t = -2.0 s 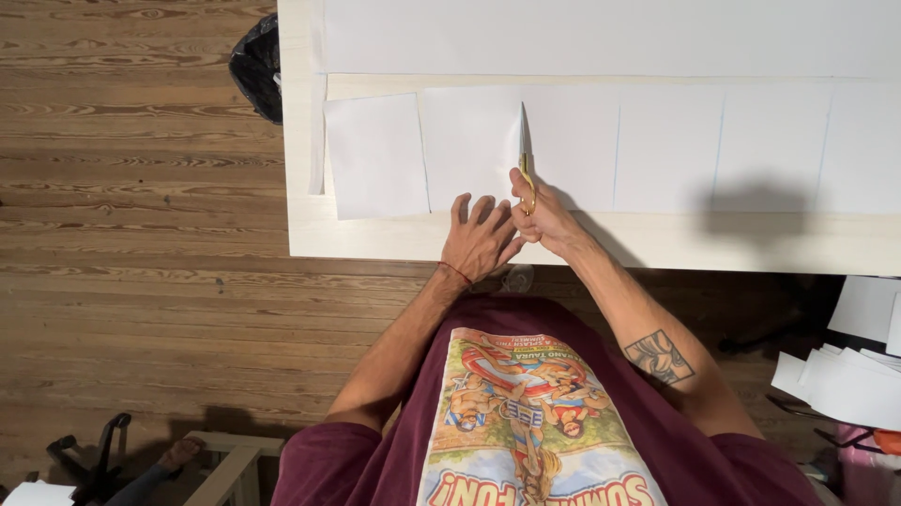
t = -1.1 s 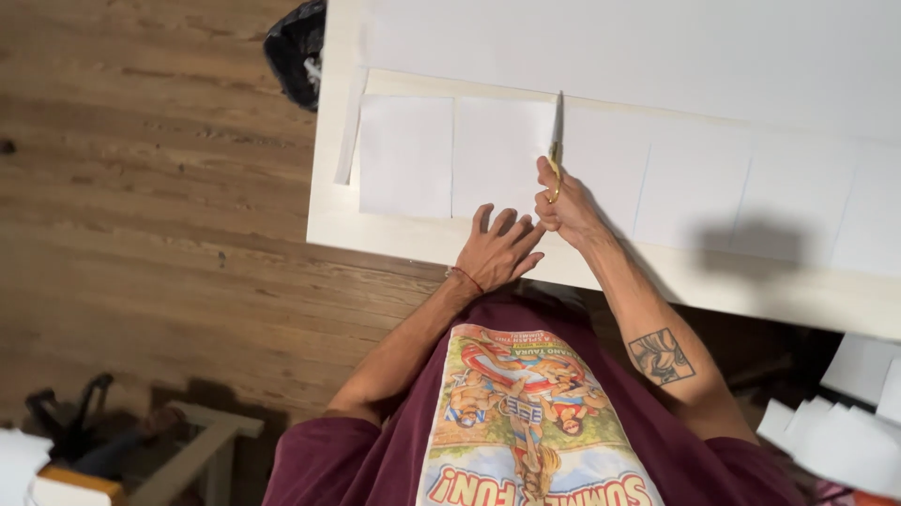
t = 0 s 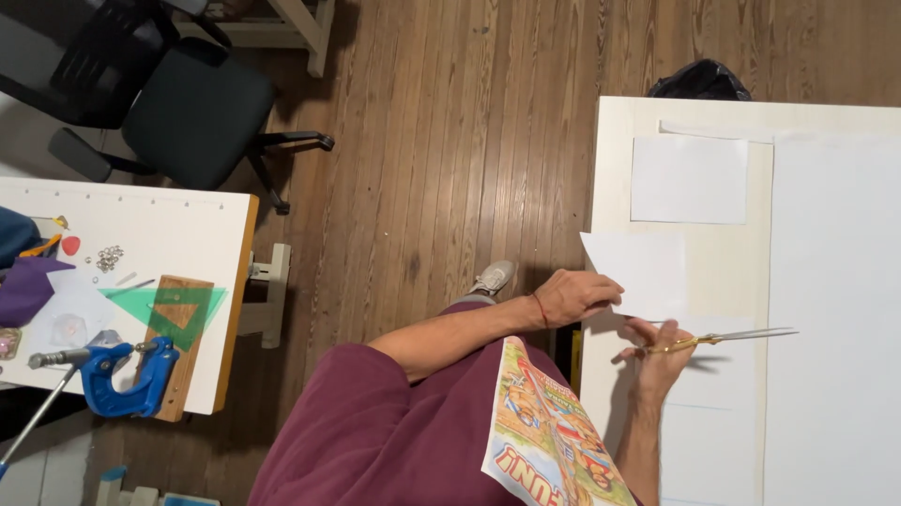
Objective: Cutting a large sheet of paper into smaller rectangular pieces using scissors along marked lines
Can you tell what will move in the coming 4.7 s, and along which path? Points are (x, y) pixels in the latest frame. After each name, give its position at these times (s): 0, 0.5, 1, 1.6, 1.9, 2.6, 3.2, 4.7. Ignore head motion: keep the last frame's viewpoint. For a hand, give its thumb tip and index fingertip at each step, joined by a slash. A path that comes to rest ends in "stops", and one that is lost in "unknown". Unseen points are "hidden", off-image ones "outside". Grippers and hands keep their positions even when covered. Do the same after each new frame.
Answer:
gold-handled scissors: (707, 339) (745, 347) (739, 330) (751, 337) (748, 340) (666, 314) (627, 402) (591, 390)
long paper strip with blue lines: (711, 429) (711, 429) (711, 429) (711, 429) (711, 429) (711, 429) (711, 429) outside
white paper rectangle: (641, 275) (670, 277) (668, 262) (677, 191) (672, 193) (667, 187) stops
left hand: (613, 304)/(617, 302) (625, 320)/(637, 305) (616, 260)/(638, 229) (626, 192)/(653, 154) (628, 192)/(646, 156) (577, 242)/(581, 213) (600, 328)/(609, 320) (641, 387)/(635, 385)
right hand: (677, 317)/(665, 327) (676, 314)/(710, 335) (670, 299)/(701, 325) (690, 305)/(711, 331) (687, 310)/(708, 333) (639, 315)/(633, 326) (605, 393)/(588, 397) (579, 384)/(555, 370)

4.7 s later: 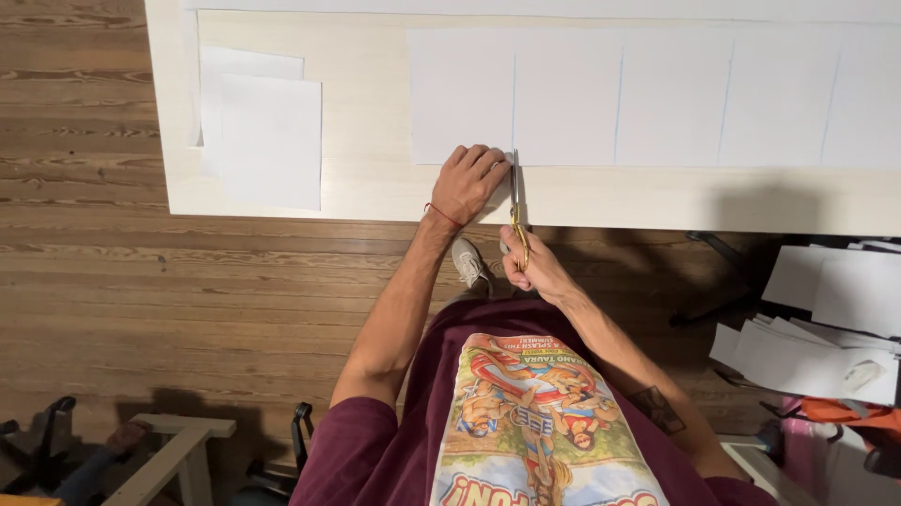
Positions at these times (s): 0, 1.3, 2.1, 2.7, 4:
gold-handled scissors: (515, 211) (512, 191) (512, 169) (512, 153) (508, 122)
long paper strip with blue lines: (655, 97) (652, 102) (651, 103) (654, 104) (643, 112)
right hand: (508, 228)/(497, 246) (506, 201)/(492, 227) (505, 180)/(492, 210) (508, 152)/(495, 188) (502, 131)/(489, 165)

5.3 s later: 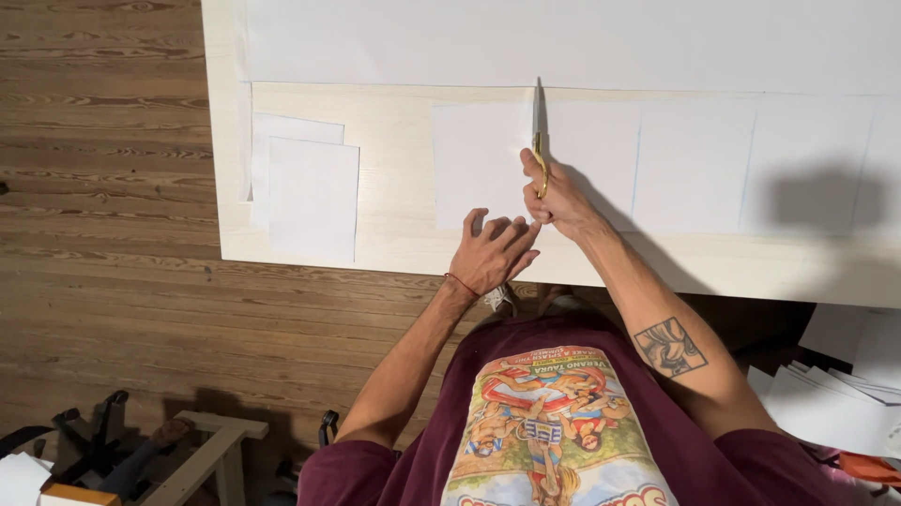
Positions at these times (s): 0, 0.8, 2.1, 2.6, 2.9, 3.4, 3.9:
gold-handled scissors: (538, 139) (554, 219) (631, 272) (632, 272) (631, 271) (630, 267) (631, 261)
long paper strip with blue lines: (711, 166) (711, 166) (711, 166) (753, 155) (754, 157) (758, 158) (767, 159)
white paper rectangle: (483, 164) (378, 208) (338, 196) stops
left hand: (537, 249)/(537, 229) (389, 259)/(394, 246) (630, 241)/(629, 240) stops
right hand: (526, 144)/(520, 172) (555, 234)/(542, 254) (625, 288)/(602, 301) (627, 289)/(601, 298) (627, 288)/(603, 299) (626, 284)/(605, 304) (623, 274)/(601, 298)

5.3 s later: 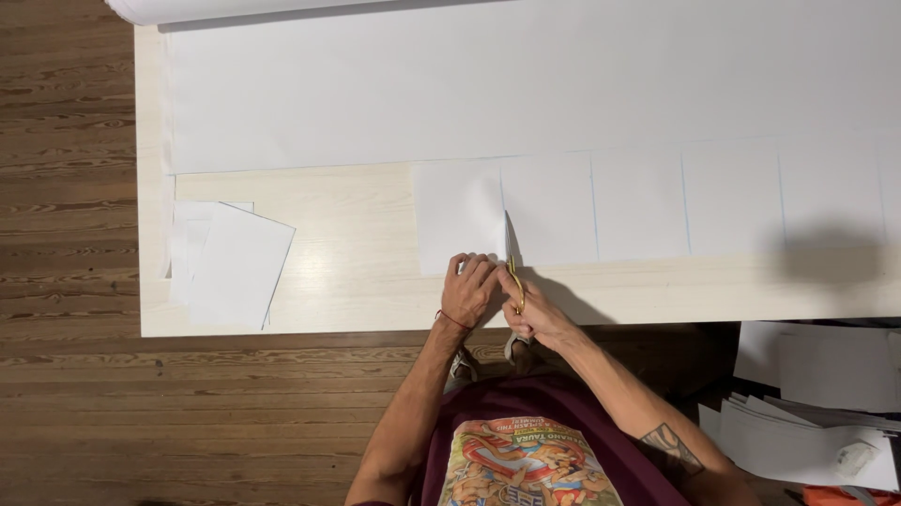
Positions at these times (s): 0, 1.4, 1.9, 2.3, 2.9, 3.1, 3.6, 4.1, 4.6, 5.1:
gold-handled scissors: (511, 264) (506, 237) (501, 249) (490, 268) (487, 248) (483, 240) (481, 219) (480, 213) (500, 255) (483, 289)
long paper strip with blue lines: (659, 204) (656, 191) (652, 198) (638, 212) (641, 207) (644, 207) (664, 194) stops
white paper rectangle: hidden hidden hidden hidden hidden hidden (437, 234) (438, 236) (396, 288) (249, 268)
left hand: (497, 272)/(501, 271) (508, 283)/(503, 263) (513, 291)/(507, 258) (506, 314)/(499, 275) (511, 314)/(497, 278) (513, 313)/(498, 277) (513, 311)/(499, 277) (514, 313)/(500, 274) (419, 340)/(428, 322) (265, 307)/(276, 288)
right hand: (502, 263)/(493, 291) (501, 237)/(497, 268) (498, 243)/(495, 273) (480, 274)/(476, 295) (476, 251)/(476, 283) (470, 239)/(480, 291) (471, 221)/(473, 251) (468, 217)/(472, 242) (501, 262)/(497, 287) (489, 292)/(485, 317)

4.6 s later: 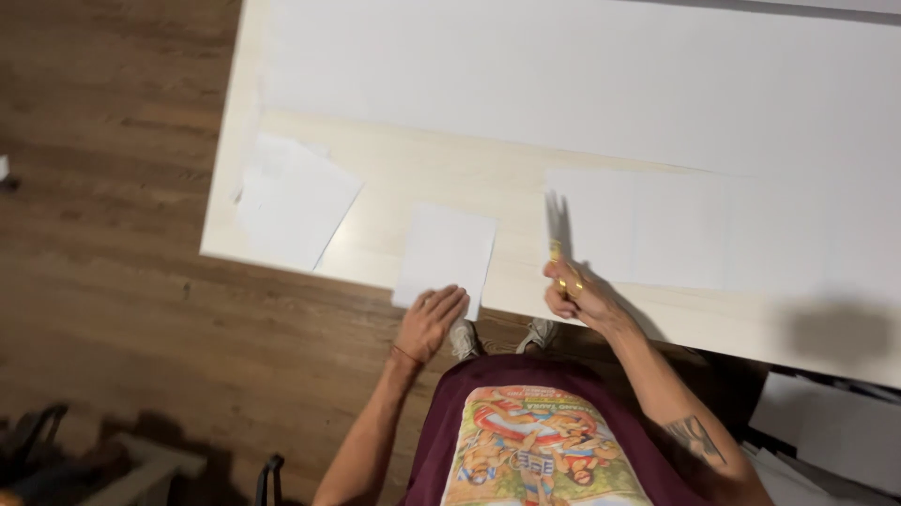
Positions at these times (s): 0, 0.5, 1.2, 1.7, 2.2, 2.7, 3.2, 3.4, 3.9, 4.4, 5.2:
gold-handled scissors: (556, 249) (532, 279) (561, 318) (630, 339) (649, 324) (639, 322) (633, 319) (639, 319) (631, 318) (640, 310) (639, 292)
long paper strip with blue lines: (721, 232) (721, 232) (721, 232) (721, 232) (721, 232) (754, 233) (761, 234) (768, 235) (770, 235) stops
white paper rectangle: (445, 260) (311, 211) (333, 208) (430, 209) (441, 209) stops
left hand: (457, 314)/(469, 299) (320, 250)/(332, 235) (340, 229)/(295, 197) (437, 229)/(392, 207) (620, 288)/(621, 278) (636, 284)/(634, 285) (633, 285)/(633, 283) (631, 285)/(631, 282) stops
right hand: (557, 256)/(545, 279) (539, 283)/(527, 306) (566, 328)/(546, 346) (634, 354)/(617, 369) (644, 336)/(625, 375) (632, 335)/(614, 354) (630, 332)/(608, 348) (635, 328)/(612, 347) (626, 330)/(603, 347) (634, 320)/(608, 343) (632, 299)/(610, 322)

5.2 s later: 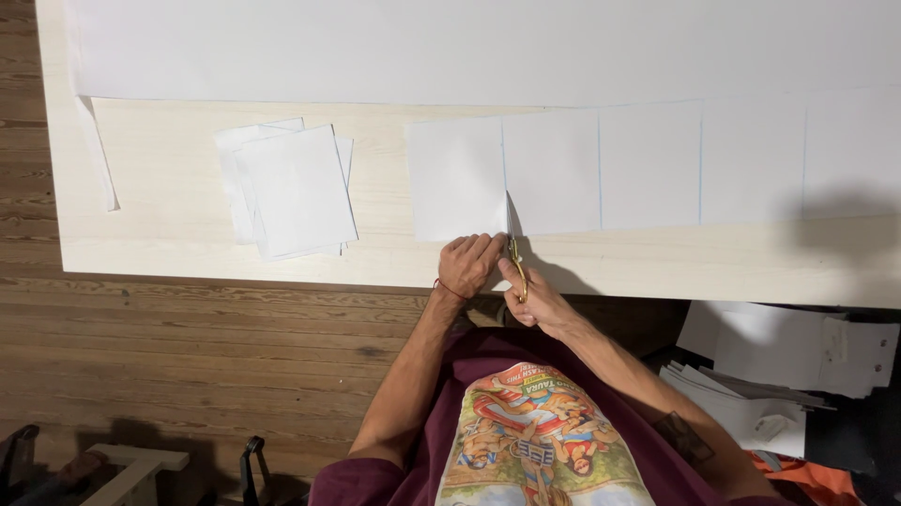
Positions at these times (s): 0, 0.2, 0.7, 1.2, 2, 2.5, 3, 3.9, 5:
gold-handled scissors: (514, 249) (512, 242) (512, 230) (510, 229) (507, 213) (504, 195) (501, 176) (497, 156) (470, 283)
long paper strip with blue lines: (653, 164) (652, 165) (652, 166) (663, 167) (657, 163) (656, 163) (670, 159) (699, 155) (699, 155)
white paper rectangle: hidden hidden hidden hidden hidden hidden (450, 178) (448, 184) (334, 194)
left hand: (500, 245)/(501, 239) (500, 242)/(502, 237) (498, 242)/(502, 240) (505, 256)/(504, 243) (510, 258)/(502, 241) (517, 265)/(504, 241) (521, 262)/(506, 242) (519, 261)/(511, 235) (300, 227)/(292, 226)
right hand: (503, 258)/(492, 282) (505, 248)/(493, 273) (508, 232)/(496, 261) (503, 231)/(493, 259) (497, 217)/(490, 247) (490, 200)/(485, 232) (490, 180)/(487, 211) (483, 162)/(483, 188) (447, 308)/(463, 271)

